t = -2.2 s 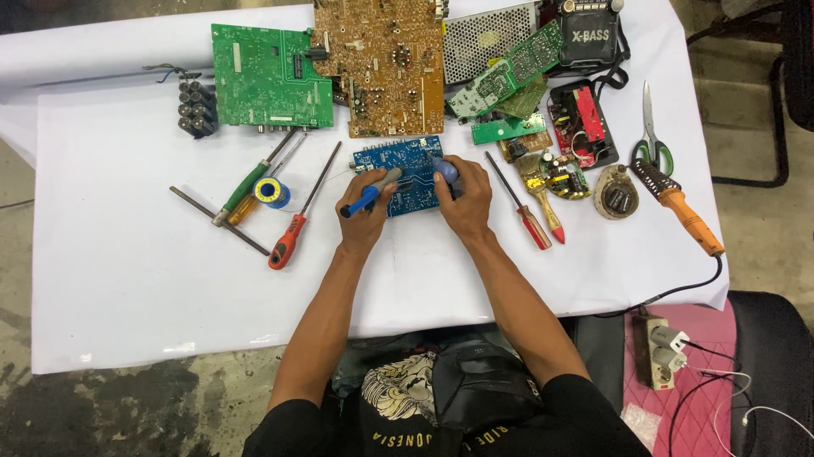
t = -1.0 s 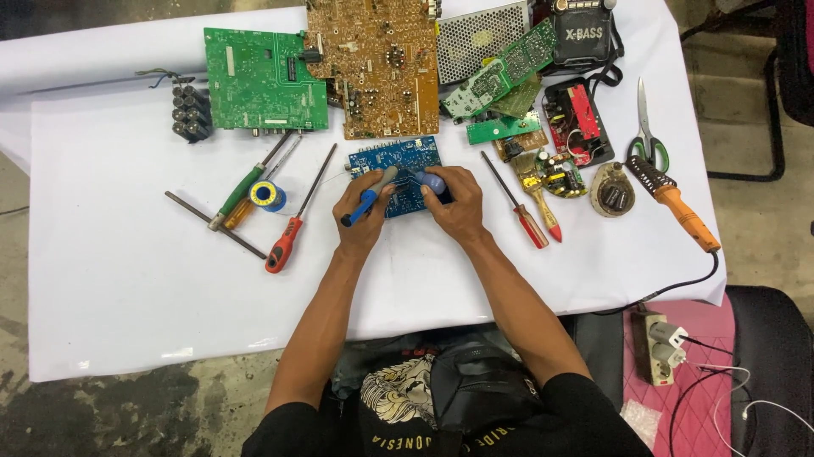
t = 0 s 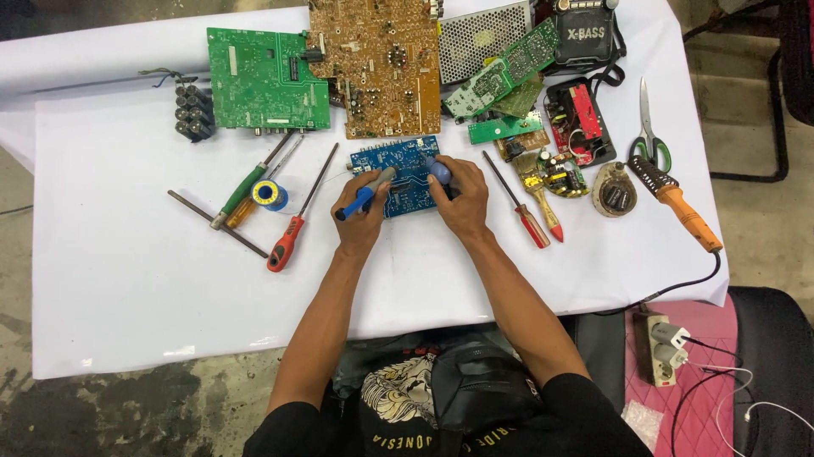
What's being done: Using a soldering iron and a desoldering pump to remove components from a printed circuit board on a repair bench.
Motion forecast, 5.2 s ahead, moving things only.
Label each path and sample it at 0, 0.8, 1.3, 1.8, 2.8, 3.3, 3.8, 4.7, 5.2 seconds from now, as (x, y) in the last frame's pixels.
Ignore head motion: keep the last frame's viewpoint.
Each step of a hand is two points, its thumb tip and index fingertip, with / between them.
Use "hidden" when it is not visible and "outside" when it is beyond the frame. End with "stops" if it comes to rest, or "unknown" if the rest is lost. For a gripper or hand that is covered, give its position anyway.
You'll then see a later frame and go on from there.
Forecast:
blue desoldering pump: (440, 173) (441, 174) (432, 181) (443, 172) (437, 181) (433, 179) (425, 182) (443, 174) (438, 176)

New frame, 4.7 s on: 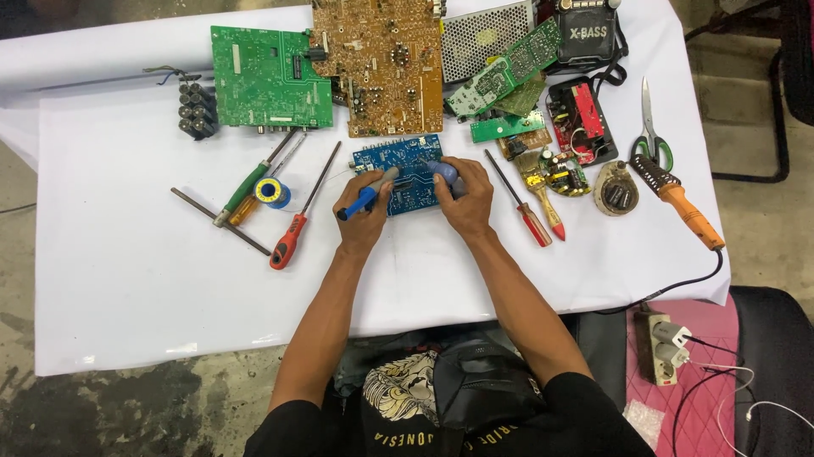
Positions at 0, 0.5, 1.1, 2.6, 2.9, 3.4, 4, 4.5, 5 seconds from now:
right hand: (436, 175)/(443, 159) (430, 179)/(437, 161) (430, 177)/(441, 162) (424, 184)/(431, 166) (426, 182)/(434, 163) (421, 187)/(428, 166) (427, 180)/(435, 161) (421, 186)/(428, 166) (422, 184)/(429, 164)

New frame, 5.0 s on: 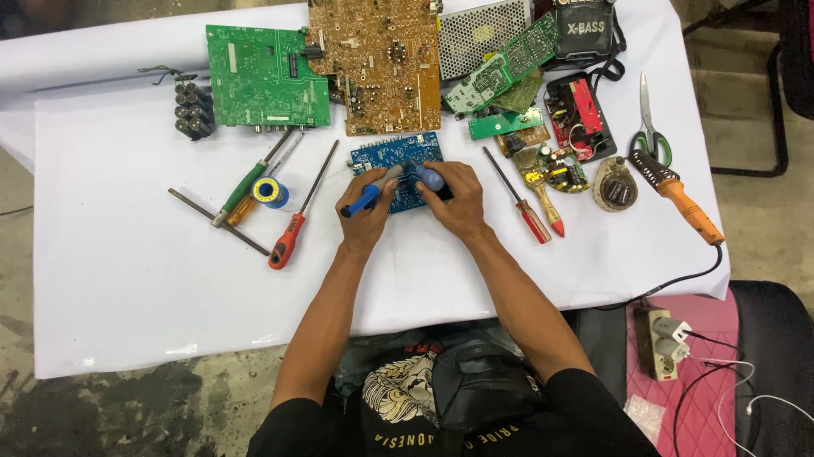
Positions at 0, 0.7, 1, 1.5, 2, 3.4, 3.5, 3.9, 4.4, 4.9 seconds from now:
blue and grey soldering iron: (371, 192) (383, 172) (381, 168) (381, 172) (379, 180) (377, 177) (377, 178) stops
blue desoldering pump: (430, 179) (441, 173) (443, 172) (446, 172) (444, 169) (441, 170) (441, 169) (443, 168) (439, 170) (438, 172)
left hand: (393, 182)/(383, 172) (404, 163)/(398, 156) (406, 161)/(399, 157) (402, 162)/(396, 155) (402, 167)/(392, 157) (400, 169)/(391, 158) (400, 169)/(392, 158) (403, 171)/(395, 160) (404, 173)/(395, 162) (408, 169)/(402, 155)

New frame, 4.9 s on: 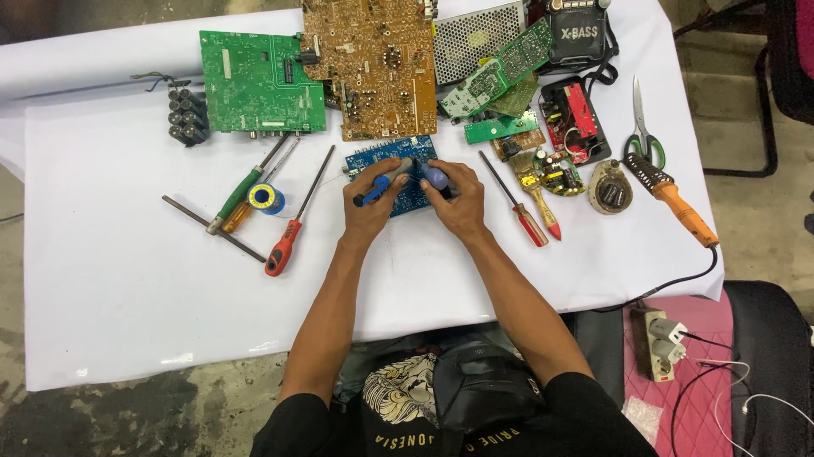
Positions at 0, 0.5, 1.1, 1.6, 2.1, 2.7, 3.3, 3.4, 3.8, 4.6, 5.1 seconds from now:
blue and grey soldering iron: (382, 184) (377, 184) (373, 185) (373, 185) (373, 187) (356, 185) stops
blue desoldering pump: (436, 178) (442, 174) (437, 176) (439, 175) (434, 179) (415, 170) (413, 176) (410, 181) (411, 183) (417, 175) (420, 177)
left hand: (406, 175)/(399, 161) (402, 178)/(397, 165) (397, 177)/(390, 166) (396, 177)/(388, 167) (394, 175)/(385, 167) (378, 165)/(372, 168) stops
right hand: (423, 183)/(431, 164) (428, 178)/(437, 161) (424, 182)/(431, 162) (426, 181)/(434, 162) (421, 185)/(428, 165) (403, 176)/(409, 157) (400, 182)/(405, 163) (398, 186)/(403, 166) (398, 188)/(404, 168) (403, 180)/(411, 163) (405, 178)/(413, 163)

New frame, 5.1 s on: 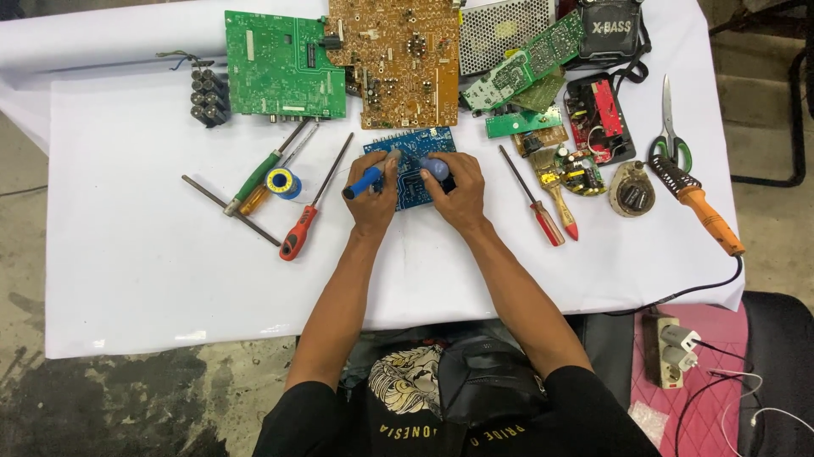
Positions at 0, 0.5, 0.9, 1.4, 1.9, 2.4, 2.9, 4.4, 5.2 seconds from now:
blue and grey soldering iron: (371, 176) (377, 174) (382, 176) stops
blue desoldering pump: (438, 169) (445, 163) (448, 163) (447, 167) (449, 159) (446, 159) (440, 162) (438, 162) (449, 156)
left hand: (392, 159)/(387, 156) (400, 161)/(392, 154) (402, 162)/(395, 154) (410, 164)/(405, 152) (413, 160)/(407, 147) (414, 159)/(408, 145) (405, 158)/(399, 144) (400, 158)/(393, 148) (407, 160)/(401, 147)
right hand: (423, 170)/(431, 155) (430, 163)/(439, 150) (434, 162)/(442, 150) (435, 162)/(442, 151) (437, 158)/(448, 142) (434, 159)/(446, 143) (428, 163)/(440, 145) (424, 166)/(433, 145) (434, 159)/(446, 141)

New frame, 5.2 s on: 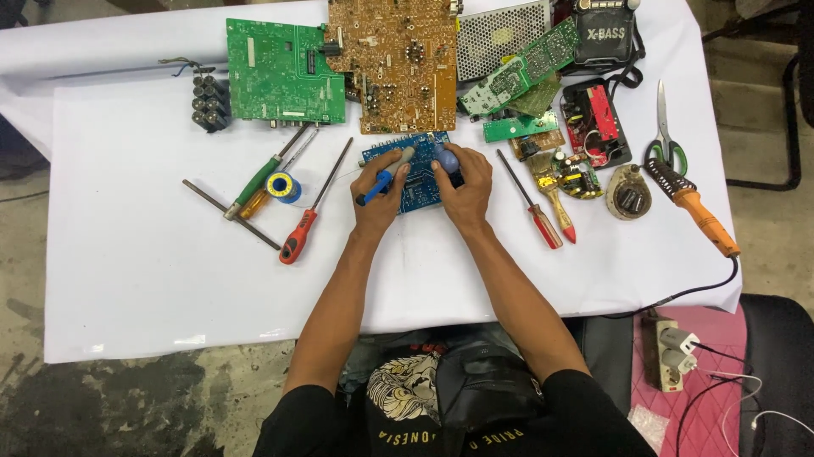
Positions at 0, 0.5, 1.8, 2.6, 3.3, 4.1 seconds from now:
blue desoldering pump: (448, 161) (447, 162) (443, 165) (467, 172) (462, 175) (454, 177)
left hand: (406, 165)/(400, 152) (406, 165)/(401, 152) (401, 164)/(396, 153) (412, 170)/(408, 160) (418, 175)/(411, 164) (400, 164)/(395, 165)
right hand: (433, 164)/(444, 146) (433, 163)/(446, 146) (430, 166)/(441, 151) (457, 170)/(464, 159) (449, 173)/(457, 161) (442, 178)/(449, 165)

